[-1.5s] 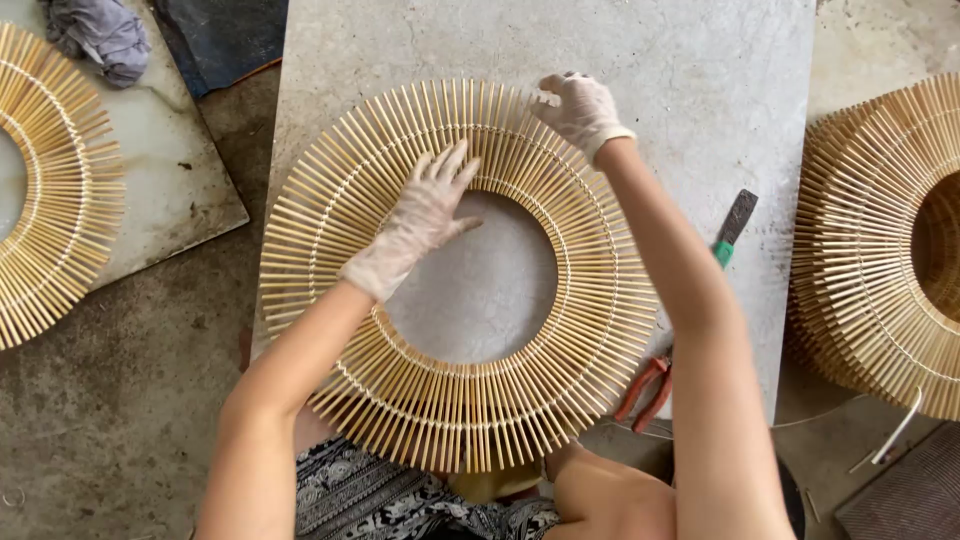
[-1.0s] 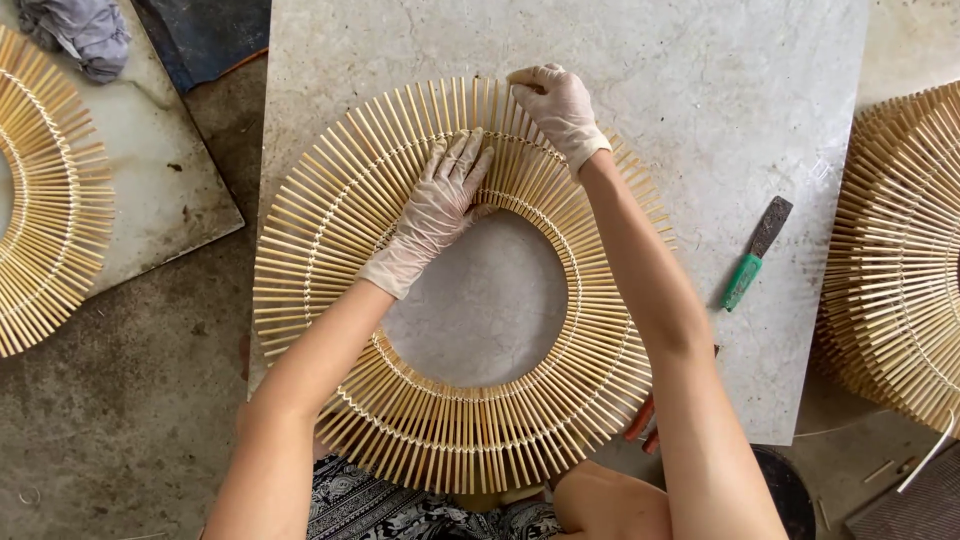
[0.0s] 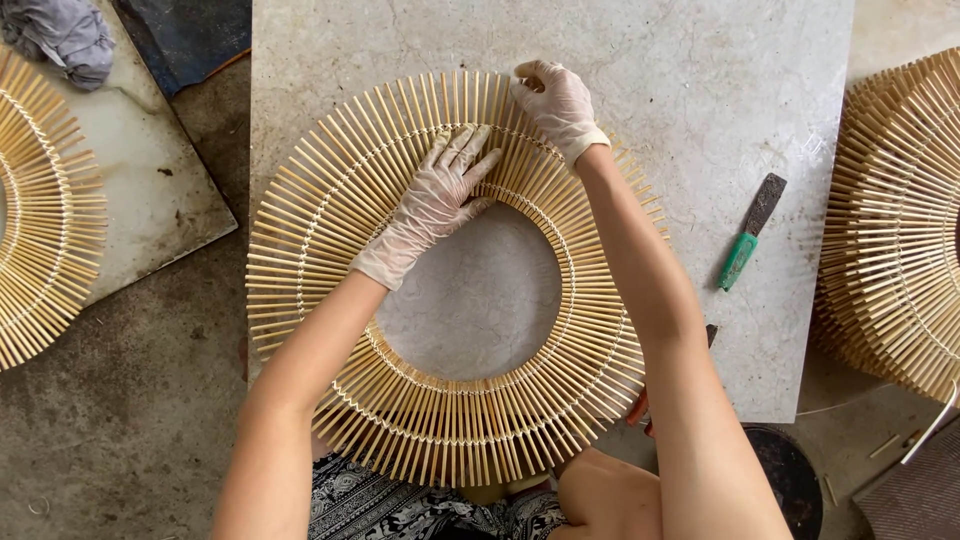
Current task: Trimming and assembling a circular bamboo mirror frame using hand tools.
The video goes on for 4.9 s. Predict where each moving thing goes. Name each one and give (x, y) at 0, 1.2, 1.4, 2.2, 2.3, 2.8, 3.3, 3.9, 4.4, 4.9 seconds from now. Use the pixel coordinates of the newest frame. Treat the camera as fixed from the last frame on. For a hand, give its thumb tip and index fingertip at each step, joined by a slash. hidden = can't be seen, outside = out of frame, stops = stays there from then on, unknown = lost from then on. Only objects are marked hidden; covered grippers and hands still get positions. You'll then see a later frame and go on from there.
circular bamboo stick frame: (461, 283) (454, 287) (451, 288) (450, 287) (451, 285) (448, 288) (445, 285) (441, 283) stops
left hand: (492, 207)/(497, 145) (464, 210)/(464, 147) (475, 211)/(467, 142) (477, 211)/(472, 140) (475, 212)/(473, 141) (453, 214)/(432, 142) (480, 210)/(482, 141) (467, 212)/(476, 147) (443, 200)/(437, 139) (462, 204)/(451, 135)
right hand: (514, 88)/(519, 70) (475, 85)/(465, 75) (491, 84)/(489, 78) (502, 85)/(499, 75) (498, 87)/(494, 77) (464, 77)/(461, 63) (511, 87)/(511, 68) (508, 90)/(500, 78) (436, 76)/(430, 64) (470, 70)/(463, 56)

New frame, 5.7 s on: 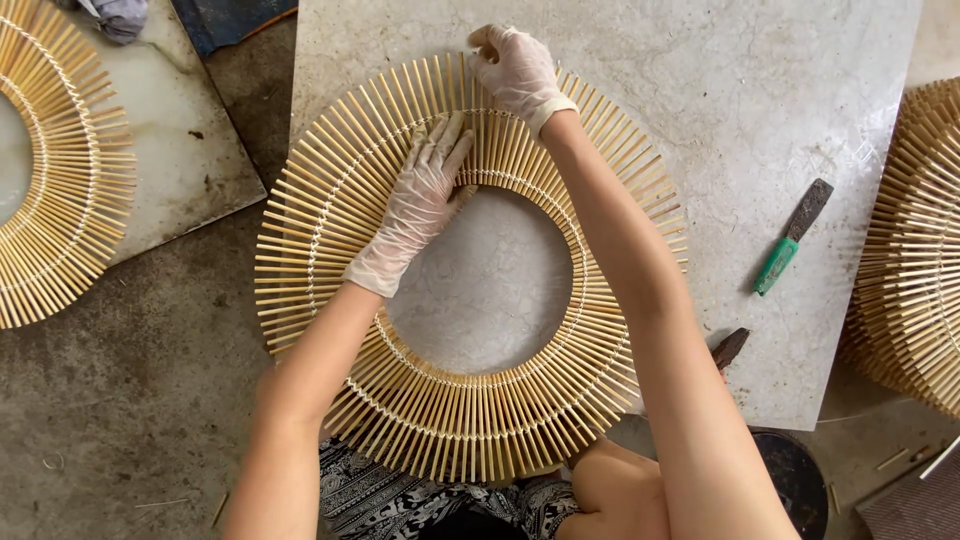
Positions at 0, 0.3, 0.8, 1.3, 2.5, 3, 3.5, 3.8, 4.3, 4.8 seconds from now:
left hand: (478, 190)/(467, 126) (477, 185)/(467, 126) (472, 192)/(439, 125) (463, 185)/(440, 134) (468, 190)/(444, 118) (470, 194)/(463, 121) (476, 194)/(462, 123) (471, 195)/(462, 123) (479, 187)/(463, 120) (467, 197)/(442, 113)
right hand: (475, 56)/(473, 41) (467, 59)/(460, 46) (445, 63)/(442, 39) (431, 65)/(427, 57) (478, 50)/(471, 32) (465, 61)/(459, 49) (471, 64)/(470, 49) (440, 57)/(439, 39) (415, 61)/(410, 53) (457, 65)/(456, 38)

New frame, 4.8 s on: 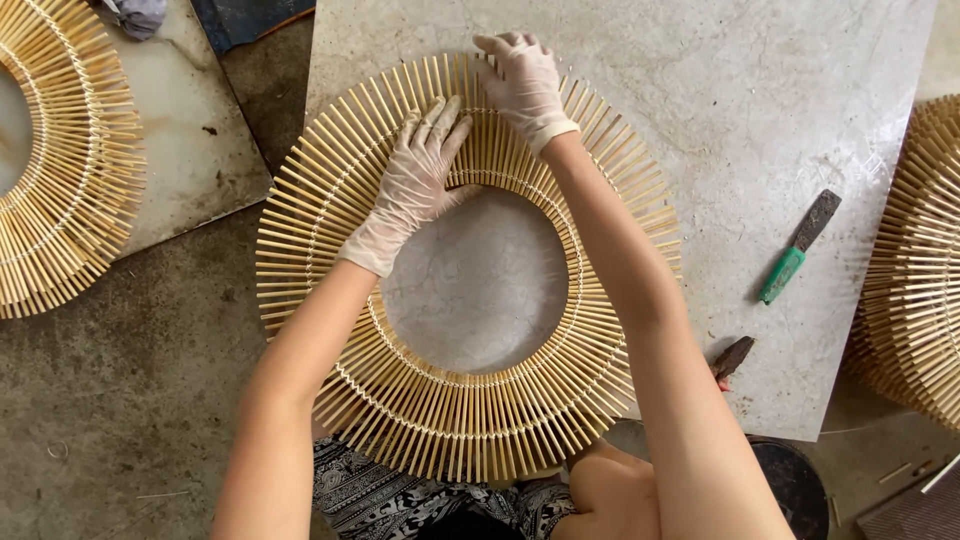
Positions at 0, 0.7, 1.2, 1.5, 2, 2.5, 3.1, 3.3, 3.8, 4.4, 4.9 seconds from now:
left hand: (484, 194)/(462, 110) (492, 196)/(483, 113) (498, 194)/(498, 114) (499, 189)/(500, 115) (503, 193)/(506, 118) (510, 193)/(517, 122) (477, 194)/(454, 117) (487, 201)/(473, 122) (485, 197)/(477, 120) (495, 201)/(491, 120) (493, 189)/(492, 118)
right hand: (478, 63)/(478, 37) (495, 62)/(493, 50) (514, 63)/(510, 49) (525, 62)/(521, 53) (537, 67)/(535, 56) (548, 70)/(551, 62) (525, 64)/(531, 44) (480, 67)/(482, 53) (497, 65)/(496, 45) (519, 69)/(526, 46) (531, 69)/(533, 61)

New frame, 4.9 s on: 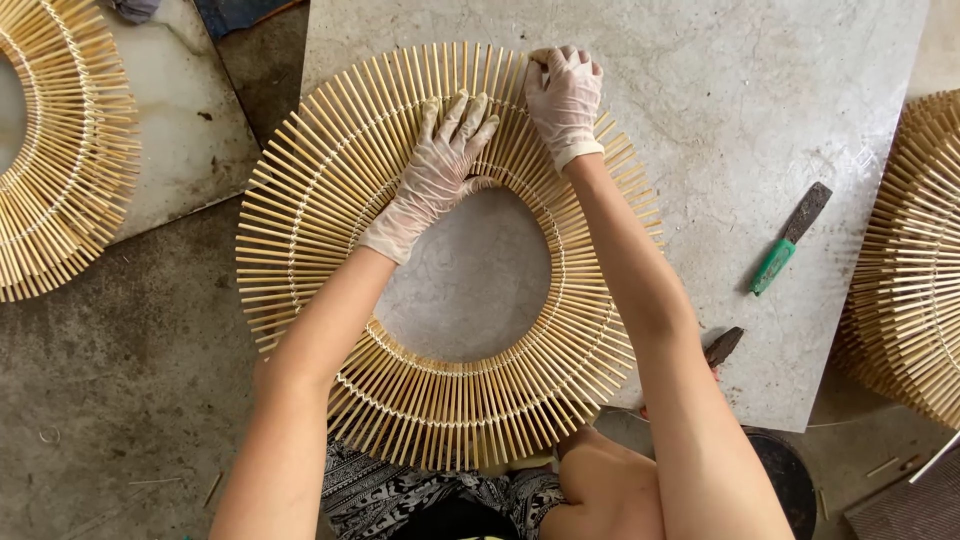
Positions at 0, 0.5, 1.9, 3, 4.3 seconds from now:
left hand: (493, 185)/(494, 113) (496, 187)/(497, 115) (482, 189)/(465, 109) (453, 192)/(432, 115) (480, 202)/(464, 115)
right hand: (534, 64)/(535, 56) (532, 63)/(537, 57) (498, 57)/(490, 48) (436, 63)/(425, 45) (489, 72)/(489, 52)

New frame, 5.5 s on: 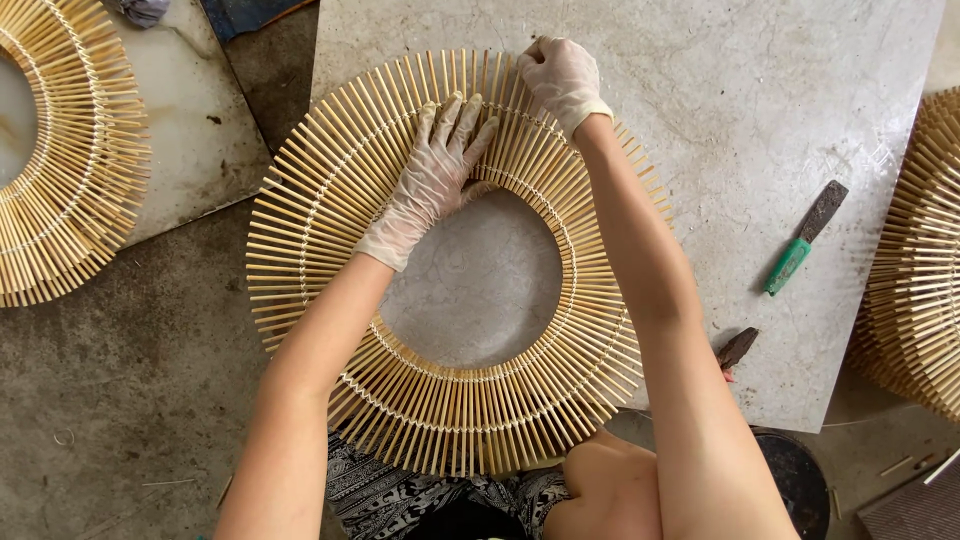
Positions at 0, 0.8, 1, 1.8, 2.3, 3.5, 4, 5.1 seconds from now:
left hand: (496, 189)/(494, 115) (472, 194)/(469, 120) (483, 205)/(465, 122) (487, 196)/(481, 120) (492, 193)/(484, 115) (500, 191)/(502, 122) (490, 196)/(482, 114) (496, 186)/(489, 111)
right hand: (523, 64)/(525, 67) (467, 60)/(467, 51) (482, 63)/(482, 47) (513, 73)/(513, 61) (521, 67)/(523, 61) (538, 69)/(532, 63) (499, 64)/(497, 46) (513, 63)/(521, 63)

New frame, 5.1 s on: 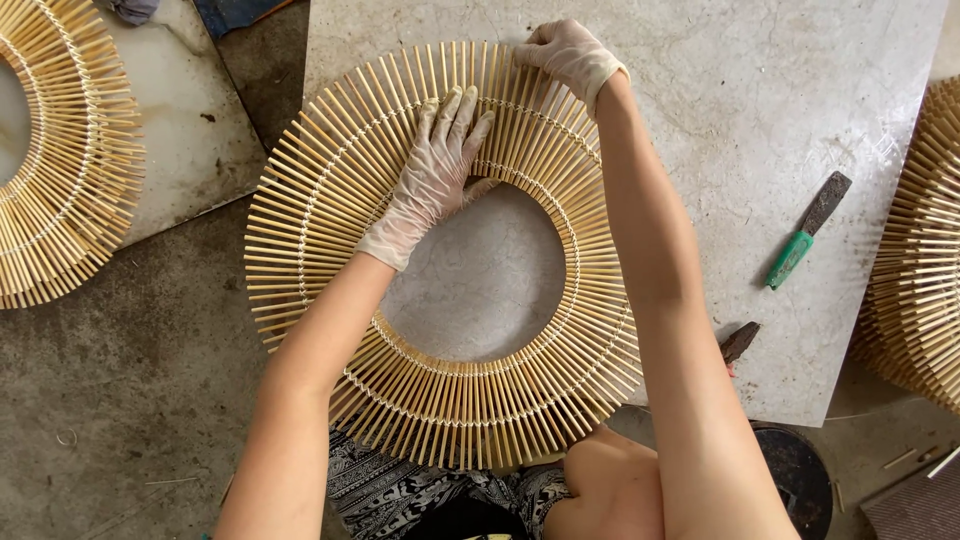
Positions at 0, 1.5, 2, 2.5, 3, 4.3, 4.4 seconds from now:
left hand: (497, 181)/(489, 106) (499, 194)/(490, 107) (497, 184)/(492, 107) (494, 181)/(492, 108) (490, 182)/(491, 111) (477, 185)/(461, 104) (474, 179)/(462, 105)
right hand: (512, 56)/(521, 55) (525, 55)/(527, 52) (526, 49)/(530, 52) (528, 51)/(516, 46) (516, 44)/(504, 41) (484, 44)/(479, 32) (482, 44)/(474, 31)

